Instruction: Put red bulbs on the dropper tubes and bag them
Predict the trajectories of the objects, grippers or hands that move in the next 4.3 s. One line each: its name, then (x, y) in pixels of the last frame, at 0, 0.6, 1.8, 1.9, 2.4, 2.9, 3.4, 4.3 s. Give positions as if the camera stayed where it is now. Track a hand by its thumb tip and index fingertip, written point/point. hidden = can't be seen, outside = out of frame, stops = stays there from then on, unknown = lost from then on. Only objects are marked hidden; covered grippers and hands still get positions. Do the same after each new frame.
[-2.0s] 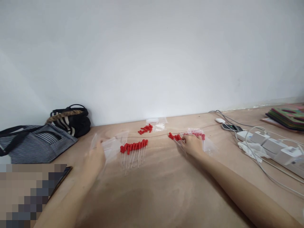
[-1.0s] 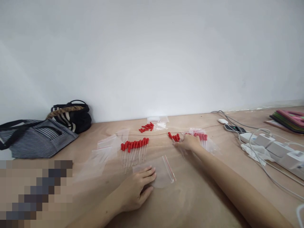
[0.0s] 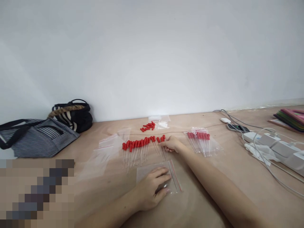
clear zip bag: (160, 178) (156, 176) (153, 175) (154, 176) (152, 175) stops
bunch of red-bulb droppers: (161, 144) (169, 147) (175, 154) (177, 155) (188, 159) (182, 156) (179, 158) (172, 166)
left hand: (168, 191)/(174, 178) (164, 187)/(168, 173) (169, 193)/(166, 166) (174, 200)/(167, 165) (172, 194)/(166, 162) (170, 196)/(163, 162) (170, 196)/(164, 162) (171, 192)/(163, 161)
right hand: (159, 145)/(164, 147) (170, 148)/(181, 153) (170, 151)/(170, 146) (172, 152)/(172, 147) (183, 155)/(181, 153) (181, 147)/(182, 148) (177, 151)/(179, 151) (169, 164)/(172, 161)

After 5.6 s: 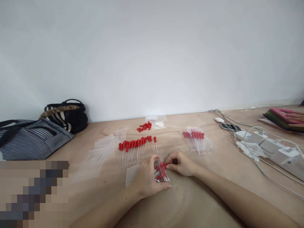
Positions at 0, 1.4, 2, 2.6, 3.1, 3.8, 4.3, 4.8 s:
bunch of red-bulb droppers: (159, 171) (152, 175) (154, 177) stops
pair of red-bulb droppers: (153, 144) (153, 144) (155, 141) (164, 144) (180, 148) (178, 165) (174, 166) (174, 169)
left hand: (168, 188)/(160, 159) (156, 192)/(155, 165) (156, 194)/(159, 170) stops
right hand: (167, 167)/(167, 168) (167, 162)/(160, 162) (153, 143)/(155, 138) (167, 148)/(169, 149) (177, 151)/(177, 149) (169, 170)/(175, 167) (180, 151)/(178, 155) (174, 158)/(174, 161)

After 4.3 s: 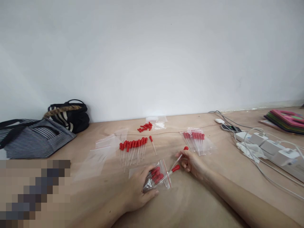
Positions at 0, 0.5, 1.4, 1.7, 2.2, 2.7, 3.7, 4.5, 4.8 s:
clear zip bag: (152, 177) (151, 177) (151, 177) (151, 177) (151, 177) (151, 177) (163, 178) (167, 154) (169, 150)
bunch of red-bulb droppers: (154, 178) (154, 177) (154, 178) (154, 177) (153, 177) (153, 177) (167, 179) (169, 156) (170, 152)
pair of red-bulb droppers: (174, 166) (174, 169) (174, 166) (172, 169) (165, 177) (165, 177) (171, 185) hidden hidden
left hand: (155, 193)/(158, 169) (156, 192)/(158, 170) (156, 192)/(159, 169) (156, 192)/(158, 169) (155, 191)/(157, 168) (155, 192)/(158, 169) (165, 201)/(170, 181) (173, 168)/(170, 164) (167, 159)/(168, 162)
right hand: (180, 151)/(178, 155) (174, 159)/(174, 161) (181, 148)/(184, 149) (175, 155)/(178, 156) (168, 177)/(168, 179) (171, 176)/(169, 173) (172, 166)/(173, 169) (176, 154)/(177, 153) (174, 158)/(172, 153)

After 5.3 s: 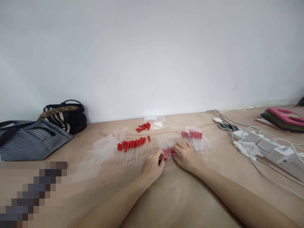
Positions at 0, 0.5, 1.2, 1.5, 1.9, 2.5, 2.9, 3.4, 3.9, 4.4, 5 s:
left hand: (161, 160)/(166, 159) (162, 159)/(166, 160) (161, 159)/(165, 159) (161, 159)/(165, 159) (160, 159)/(164, 157) (160, 156)/(164, 157) (159, 155)/(161, 156) (161, 154)/(163, 155) (160, 154)/(161, 155) (160, 154)/(162, 154) (161, 156)/(163, 156)
right hand: (176, 154)/(172, 151) (169, 158)/(167, 157) (168, 153)/(171, 155) (168, 157)/(170, 151) (176, 156)/(174, 156) (176, 154)/(174, 155) (176, 152)/(176, 156) (173, 153)/(172, 154) (171, 152)/(170, 153) (168, 152)/(166, 152) (166, 154)/(165, 156)

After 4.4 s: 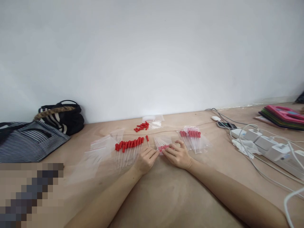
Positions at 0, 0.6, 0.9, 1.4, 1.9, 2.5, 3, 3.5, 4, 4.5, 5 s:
clear zip bag: (163, 146) (162, 146) (162, 146) (163, 148) (181, 136) (181, 141) (182, 140) (185, 141) stops
bunch of red-bulb droppers: (163, 147) (162, 147) (162, 147) (163, 149) (179, 132) (179, 137) (181, 137) (183, 139) stops
clear zip bag: hidden hidden hidden (83, 168) (83, 168) (83, 168) (85, 161) (147, 163) (147, 185) (137, 185) (140, 181)
left hand: (158, 154)/(160, 154) (159, 156)/(161, 156) (157, 154)/(160, 154) (153, 151)/(156, 150) (157, 155)/(160, 154) (119, 152)/(119, 149) (89, 161)/(94, 157) (149, 158)/(150, 154) (148, 175)/(154, 168) (159, 191)/(152, 164) (157, 194)/(151, 159)
right hand: (166, 152)/(164, 152) (164, 154)/(163, 156) (171, 151)/(168, 154) (172, 156)/(168, 143) (179, 128)/(180, 127) (173, 141)/(173, 139) (167, 149)/(170, 142) (161, 154)/(159, 144) (156, 171)/(150, 159) (152, 168)/(149, 166) (158, 168)/(155, 164)

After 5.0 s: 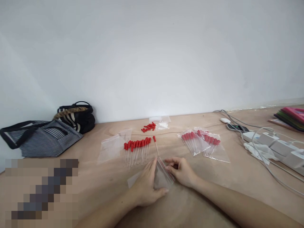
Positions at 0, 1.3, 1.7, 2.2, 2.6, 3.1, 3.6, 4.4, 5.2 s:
left hand: (166, 193)/(159, 158) (168, 186)/(160, 157) stops
right hand: (166, 168)/(163, 164) (168, 168)/(165, 170) (165, 171)/(165, 169) (165, 169)/(166, 171) (165, 171)/(166, 168) (166, 171)/(166, 169) (166, 172)/(167, 170) (165, 171)/(166, 169) (161, 166)/(163, 170)

